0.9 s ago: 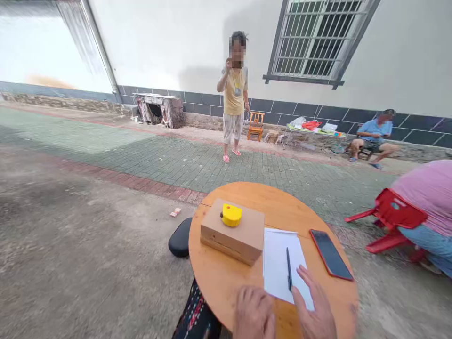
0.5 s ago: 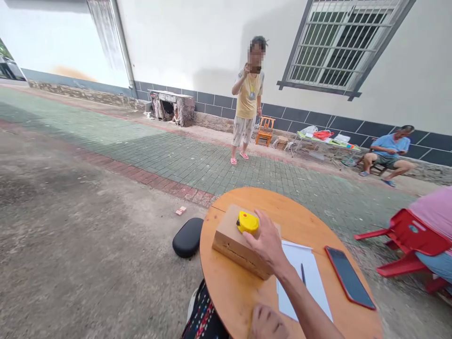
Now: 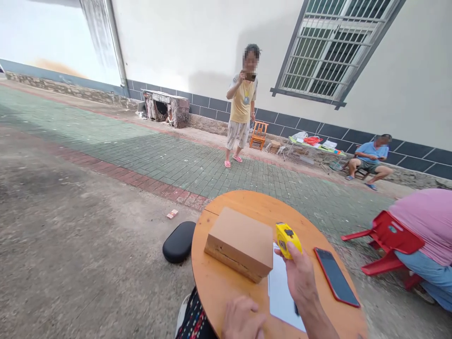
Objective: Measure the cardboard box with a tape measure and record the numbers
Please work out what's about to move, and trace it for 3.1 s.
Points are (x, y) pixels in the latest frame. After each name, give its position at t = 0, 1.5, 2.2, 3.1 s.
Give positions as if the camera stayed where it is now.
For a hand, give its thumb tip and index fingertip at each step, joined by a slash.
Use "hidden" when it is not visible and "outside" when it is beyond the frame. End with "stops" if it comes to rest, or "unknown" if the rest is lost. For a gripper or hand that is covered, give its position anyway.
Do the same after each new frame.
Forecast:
yellow tape measure: (287, 239) outside (327, 271) (312, 254)
right hand: (287, 238)/(283, 231) outside (338, 275)/(323, 267) (317, 248)/(311, 254)

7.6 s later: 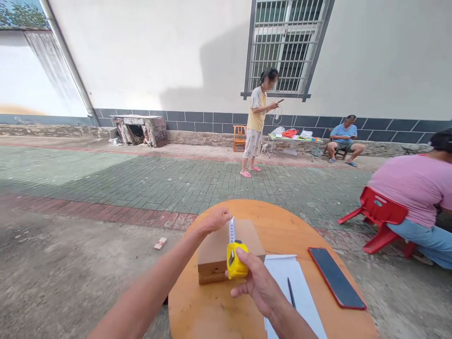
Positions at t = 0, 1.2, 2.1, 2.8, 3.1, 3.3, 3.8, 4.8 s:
yellow tape measure: (237, 260) (239, 293) (237, 245) (219, 240) stops
black pen: (292, 294) (292, 294) (292, 294) (292, 294) (292, 294) (295, 311) (369, 334) outside
left hand: (234, 215)/(229, 218) (233, 220)/(229, 221) (190, 277)/(190, 261) (197, 259)/(194, 248) (188, 298)/(182, 279) outside outside outside/(259, 309)
right hand: (238, 250)/(231, 256) (239, 278)/(232, 287) (232, 265)/(233, 237) (258, 252)/(255, 259) (312, 311)/(295, 304) (315, 333)/(293, 324) (359, 323)/(354, 322) (340, 337)/outside

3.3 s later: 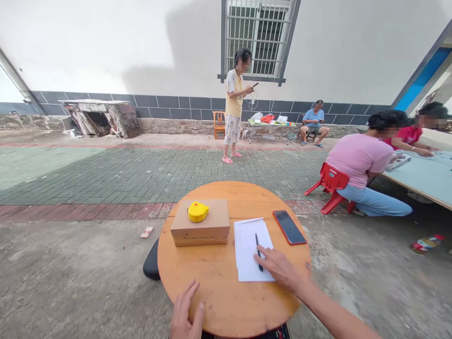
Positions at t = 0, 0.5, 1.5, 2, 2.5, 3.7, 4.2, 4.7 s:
black pen: (258, 252) (300, 252) (291, 272) (310, 273) (303, 276) (290, 258) (294, 263) (280, 258)
left hand: (197, 301)/(196, 285) (221, 299)/(225, 284) (239, 274)/(233, 258) (238, 274)/(233, 259) (239, 274)/(234, 259) (241, 277)/(237, 259) (241, 280)/(243, 267) (252, 280)/(255, 287)
right hand: (270, 262)/(256, 261) (293, 247)/(292, 248) (284, 259)/(289, 266) (305, 255)/(299, 260) (303, 257)/(292, 268) (287, 255)/(281, 251) (284, 255)/(282, 258) (273, 252)/(268, 252)

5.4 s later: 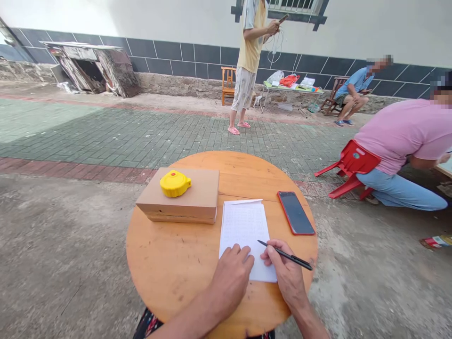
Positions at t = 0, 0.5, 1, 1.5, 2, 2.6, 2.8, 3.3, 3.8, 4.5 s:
black pen: (285, 255) (288, 254) (283, 247) (277, 249) stops
right hand: (270, 246)/(268, 245) (268, 243)/(267, 246) (264, 239)/(262, 243) (260, 240)/(258, 245) stops

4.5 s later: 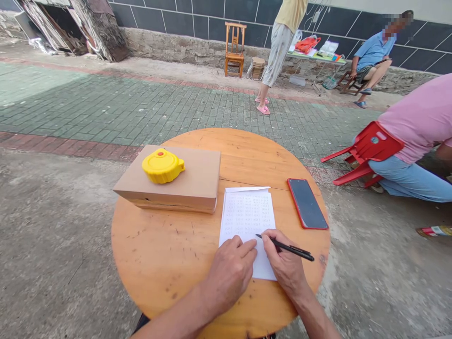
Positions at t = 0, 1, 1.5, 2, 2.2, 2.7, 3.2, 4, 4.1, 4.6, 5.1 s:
black pen: (285, 247) (285, 247) (286, 245) (290, 246) (289, 245) (286, 245) (287, 245) (288, 244) stops

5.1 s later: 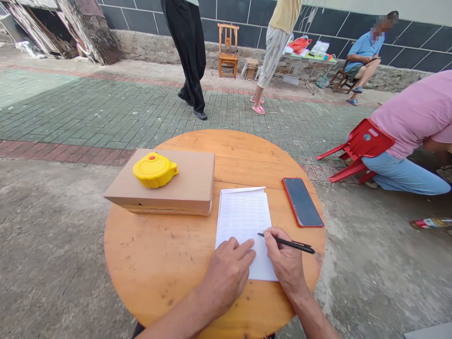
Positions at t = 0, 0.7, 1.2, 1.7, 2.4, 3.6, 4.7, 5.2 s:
black pen: (286, 243) (293, 243) (275, 250) (262, 240) (262, 240) hidden hidden hidden
smartphone in red case: (302, 202) (302, 202) (302, 202) (302, 202) (300, 199) (245, 259) (246, 262) (247, 264)
left hand: (242, 260)/(252, 260) (242, 260)/(251, 262) (242, 260)/(251, 263) (240, 260)/(250, 263) (237, 261)/(248, 267) (231, 240)/(246, 242) (233, 241)/(248, 237) (232, 243)/(248, 245)
right hand: (267, 233)/(264, 238) (272, 232)/(269, 238) (274, 237)/(265, 224) (284, 237)/(272, 224) (299, 211)/(310, 203) (270, 262)/(267, 239) (268, 260)/(266, 231) (265, 259)/(268, 231)

